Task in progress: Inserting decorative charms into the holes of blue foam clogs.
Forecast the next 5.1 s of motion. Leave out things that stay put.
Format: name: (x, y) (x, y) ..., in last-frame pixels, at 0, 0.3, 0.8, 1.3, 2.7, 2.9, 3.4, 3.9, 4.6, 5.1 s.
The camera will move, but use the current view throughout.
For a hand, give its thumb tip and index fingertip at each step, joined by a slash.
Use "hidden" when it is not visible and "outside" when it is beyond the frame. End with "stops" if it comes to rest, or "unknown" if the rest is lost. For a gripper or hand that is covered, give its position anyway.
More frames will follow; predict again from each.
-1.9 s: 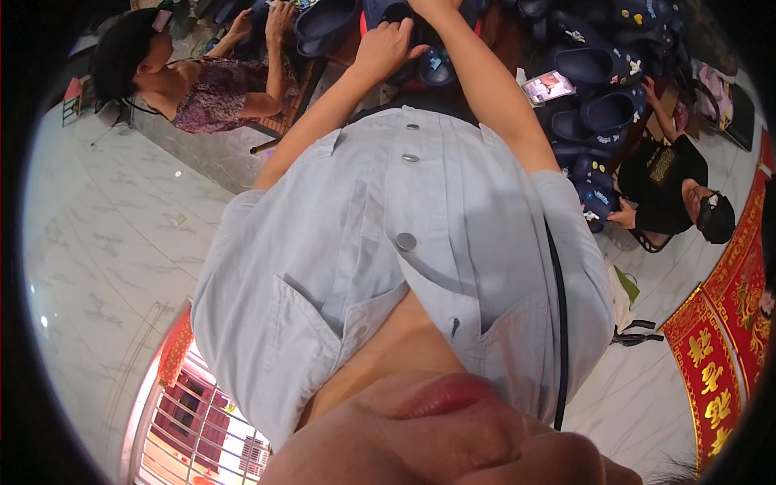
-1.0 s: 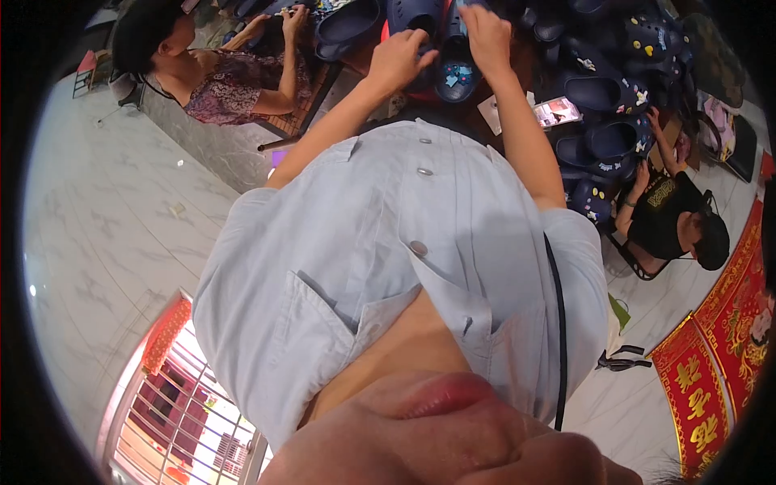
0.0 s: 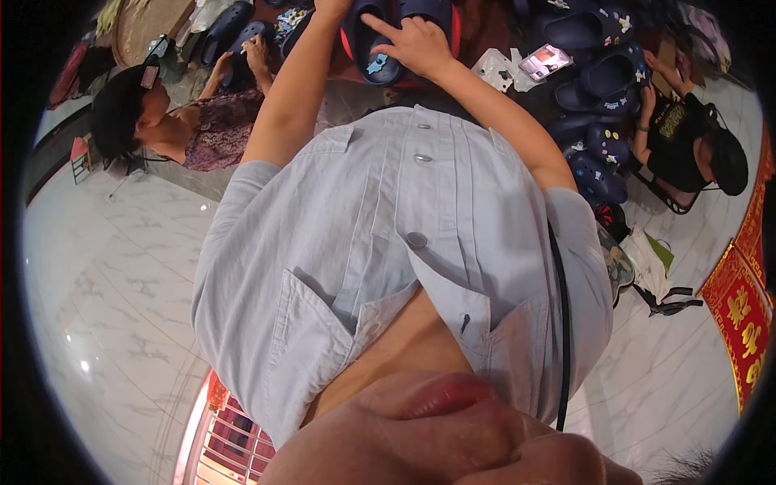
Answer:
light blue lettering charm: hidden hidden (318, 11) (326, 50) (399, 43) (407, 28) outside outside outside outside
left hand: outside outside (307, 3)/(309, 3) (316, 45)/(324, 46) (403, 49)/(401, 42) (410, 40)/(407, 32) (420, 45)/(419, 28) stops
right hand: (374, 51)/(363, 21) (380, 50)/(360, 30) (377, 55)/(357, 33) (396, 47)/(388, 27) (413, 49)/(409, 32) (423, 36)/(422, 27) outside outside outside (437, 38)/(436, 28)

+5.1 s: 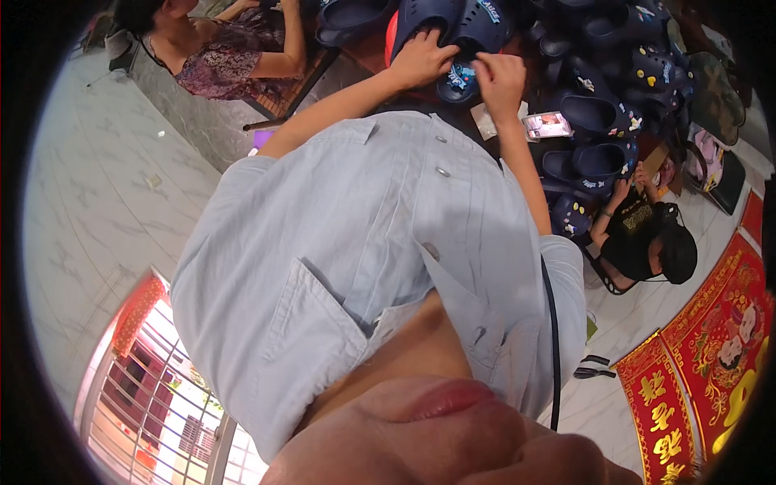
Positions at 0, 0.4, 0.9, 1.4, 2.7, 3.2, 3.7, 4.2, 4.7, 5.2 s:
light blue lettering charm: hidden (462, 72) (504, 61) (501, 40) stops
blue and white lettering charm: hidden hidden (463, 74) (463, 74) (463, 74) (465, 71) (468, 68) (489, 29) (475, 14) (476, 17)
right hand: (475, 66)/(479, 58) (460, 86)/(461, 74) (509, 67)/(512, 59) (501, 46)/(504, 39) (503, 63)/(503, 49) (456, 87)/(464, 73) (465, 79)/(465, 66) (500, 41)/(501, 32) (476, 21)/(481, 18) (481, 24)/(483, 19)

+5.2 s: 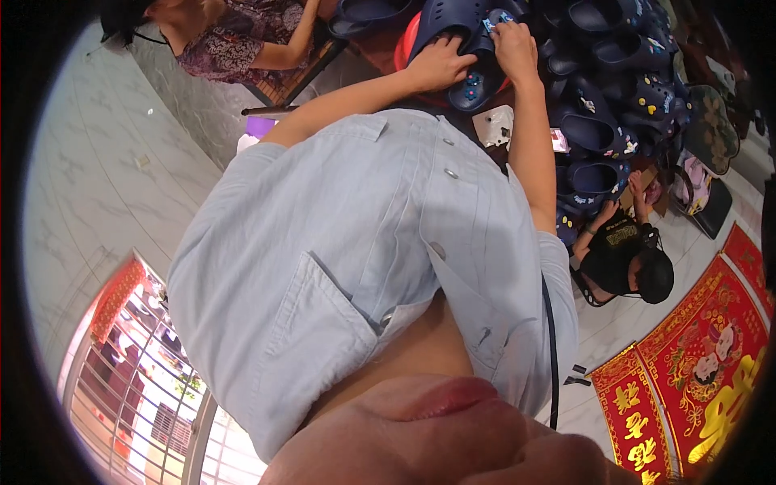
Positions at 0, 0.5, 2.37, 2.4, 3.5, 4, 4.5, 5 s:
small round blue charm: (472, 79) (472, 79) (472, 79) (472, 79) (472, 79) (472, 79) (472, 79) (452, 47)
left hand: (465, 71)/(478, 58) (466, 71)/(478, 59) outside outside outside outside outside (448, 86)/(462, 76)
right hand: (494, 35)/(496, 29) (502, 40)/(496, 32) (475, 69)/(471, 59) (465, 67)/(460, 57) (437, 61)/(437, 56) (438, 60)/(437, 56) (492, 81)/(492, 66) (468, 97)/(473, 87)

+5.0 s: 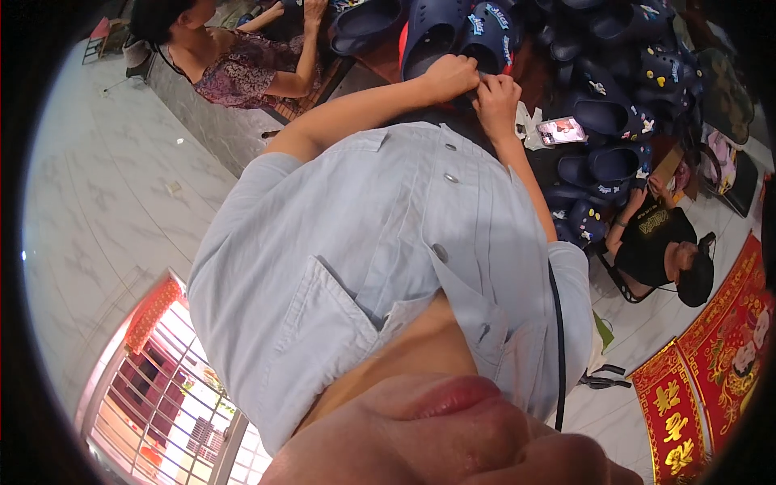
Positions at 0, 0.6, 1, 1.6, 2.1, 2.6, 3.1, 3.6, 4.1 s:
small round blue charm: (446, 48) (419, 18) (422, 7) (427, 5) (428, 10) hidden hidden hidden hidden
small round blue charm: (479, 66) (485, 53) (489, 44) outside (463, 4) (464, 3) (465, 2) hidden hidden
left hand: (455, 88)/(467, 75) (418, 20)/(408, 13) (421, 11)/(417, 8) (419, 18)/(426, 10) (419, 21)/(427, 12) (424, 17)/(429, 13) (426, 8)/(423, 7) (427, 12)/(428, 1) (433, 0)/outside
right hand: (475, 95)/(478, 84) (469, 92)/(473, 86) (487, 52)/(491, 47) (474, 1)/outside (477, 15)/(466, 7) (471, 12)/(466, 7) (477, 18)/(462, 7) (474, 21)/(464, 7) (481, 20)/(468, 7)

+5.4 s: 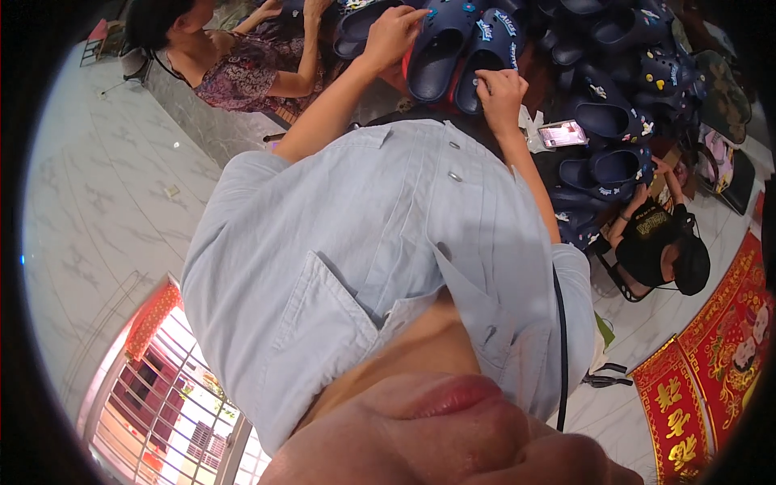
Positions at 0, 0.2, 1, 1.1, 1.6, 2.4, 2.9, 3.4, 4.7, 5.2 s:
navy foam clog: (440, 46) (440, 46) (440, 46) (440, 46) (440, 46) (440, 46) (440, 46) (485, 29) hidden hidden
navy foam clog: (489, 56) (489, 56) (489, 56) (489, 56) (489, 56) (489, 56) (536, 63) (600, 66) hidden hidden
light blue lettering charm: (506, 23) (506, 23) (506, 23) (506, 23) (506, 23) (506, 23) (504, 25) (545, 23) hidden hidden
light blue lettering charm: (513, 55) (513, 55) (513, 55) (513, 55) (513, 55) (513, 55) (509, 59) (555, 55) hidden hidden
blue and white lettering charm: (485, 30) (485, 30) (485, 30) (485, 30) (485, 30) (485, 30) (478, 31) (525, 26) hidden hidden
small round blue charm: (468, 8) (468, 8) (468, 8) (468, 8) (468, 8) (468, 8) (468, 8) (520, 3) hidden hidden
small round charm: (477, 81) (472, 59) (428, 21) (431, 23) (435, 26) (435, 17) (435, 17) (484, 0) hidden hidden
left hand: (424, 28)/(431, 15) (459, 72)/(470, 54) (427, 23)/(425, 19) (431, 25)/(429, 21) (435, 37)/(434, 27) (431, 48)/(438, 28) (421, 50)/(429, 25) (439, 34)/(445, 12) (474, 69)/(488, 52) (469, 62)/(485, 48)
right hand: (479, 86)/(478, 75) (476, 63)/(478, 56) (469, 71)/(469, 61) (467, 74)/(467, 63) (464, 77)/(463, 64) (456, 78)/(461, 64) (433, 70)/(445, 61) (491, 42)/(496, 50) outside (501, 92)/(510, 84)

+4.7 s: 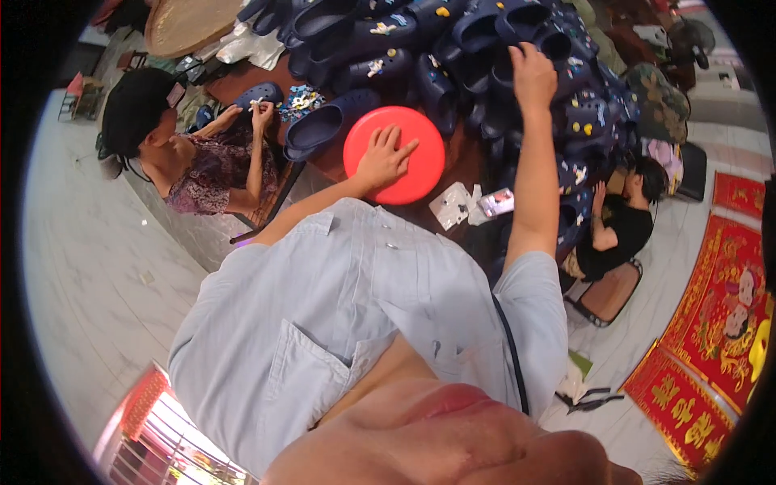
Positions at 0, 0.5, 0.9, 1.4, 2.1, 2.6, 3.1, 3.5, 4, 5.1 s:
navy clog with blue and white charms: (562, 217) (562, 217) (562, 217) (555, 208) (514, 171) (407, 149) (406, 149) (406, 149) hidden (420, 145)
navy clog with cartoon charms: (538, 240) (538, 240) (538, 240) (538, 240) (538, 240) (538, 240) (546, 175) (553, 175) (403, 149) (365, 165)
left hand: (408, 161)/(419, 142) (403, 154)/(415, 139) (396, 148)/(410, 132) (388, 141)/(405, 129) (395, 146)/(406, 128) (388, 152)/(383, 117) (375, 165)/(371, 138) (359, 161)/(353, 138) (380, 160)/(360, 115) (355, 152)/(358, 127)
right hand: (512, 49)/(523, 48) (435, 177)/(443, 167) (464, 190)/(469, 186) (537, 213)/(544, 228) (490, 195)/(493, 195) (437, 175)/(446, 165) (543, 175)/(550, 177) (552, 188)/(552, 185) (428, 161)/(425, 156) (430, 118)/(460, 120)

